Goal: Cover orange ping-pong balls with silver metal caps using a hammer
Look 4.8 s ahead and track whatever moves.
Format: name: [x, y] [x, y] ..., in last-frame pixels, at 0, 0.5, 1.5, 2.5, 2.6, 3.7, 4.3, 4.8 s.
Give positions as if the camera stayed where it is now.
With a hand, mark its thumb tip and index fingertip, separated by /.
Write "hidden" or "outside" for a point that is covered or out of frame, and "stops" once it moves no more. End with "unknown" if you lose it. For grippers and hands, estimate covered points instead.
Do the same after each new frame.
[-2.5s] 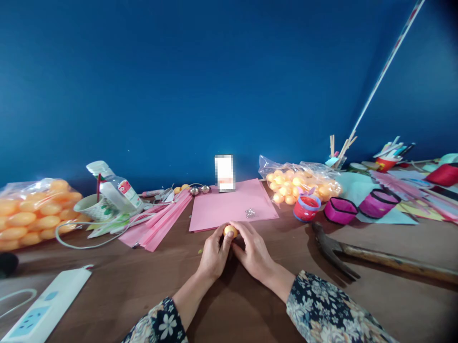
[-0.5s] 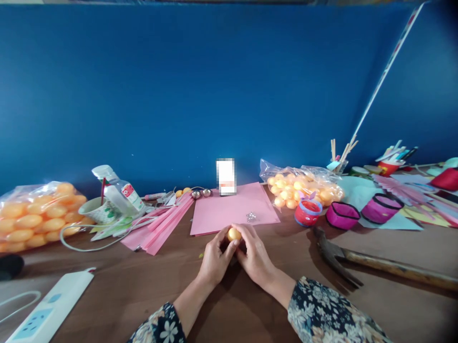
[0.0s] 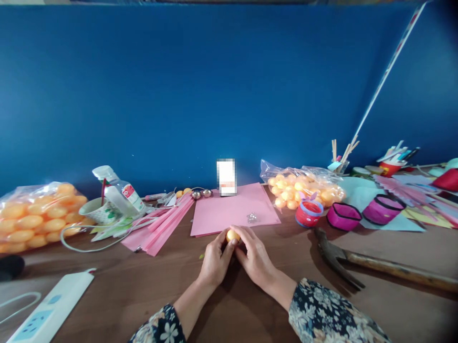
left hand: [235, 239]/[237, 231] [236, 239]/[235, 227] [231, 237]/[232, 224] [231, 236]/[234, 227] [230, 237]/[233, 227] [234, 240]/[232, 228] [230, 235]/[231, 225] [227, 234]/[232, 227]

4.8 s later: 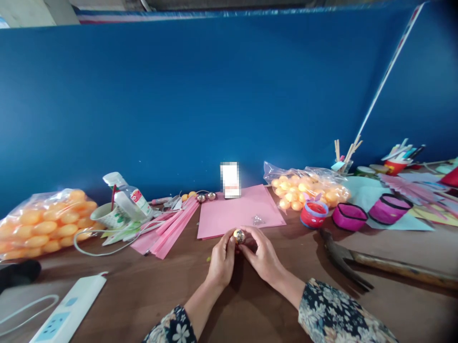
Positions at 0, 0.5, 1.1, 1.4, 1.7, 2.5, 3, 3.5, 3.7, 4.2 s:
left hand: [234, 237]/[239, 230] [241, 240]/[244, 231] [242, 242]/[242, 230] [243, 243]/[242, 230] [244, 245]/[237, 229] [238, 240]/[236, 227] [240, 243]/[237, 228] [235, 237]/[231, 225] [235, 238]/[233, 225] [236, 239]/[234, 227]
right hand: [245, 245]/[240, 230] [245, 247]/[239, 231] [245, 247]/[238, 231] [245, 247]/[239, 231] [249, 250]/[238, 232] [268, 223]/[265, 221] [269, 221]/[266, 222] [251, 235]/[249, 240] [250, 236]/[248, 239] [249, 235]/[246, 237]

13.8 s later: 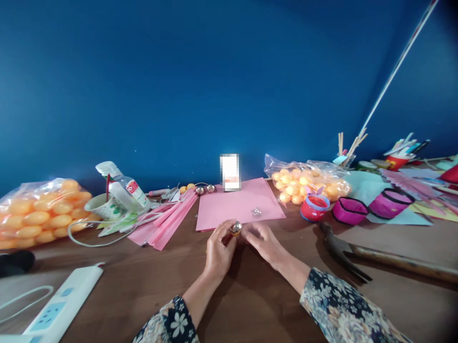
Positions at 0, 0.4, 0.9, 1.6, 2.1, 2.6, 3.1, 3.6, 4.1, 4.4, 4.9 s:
orange ping-pong ball with silver cap: [235, 229] [236, 229] [236, 228] [237, 229] [236, 228] [236, 231] [237, 233] [238, 232] [238, 232] [254, 223] [267, 218]
left hand: [234, 238]/[237, 222] [234, 237]/[237, 223] [236, 236]/[238, 223] [239, 236]/[238, 223] [236, 231]/[234, 220] [240, 232]/[236, 220] [241, 234]/[239, 222] [239, 232]/[238, 222] [241, 233]/[238, 221] [245, 247]/[238, 226] unknown
right hand: [243, 231]/[242, 236] [243, 231]/[242, 233] [242, 231]/[242, 235] [242, 229]/[243, 235] [243, 233]/[240, 226] [243, 238]/[237, 225] [243, 241]/[236, 227] [241, 238]/[236, 224] [244, 238]/[237, 224] [256, 225]/[253, 215] [264, 221]/[268, 210]

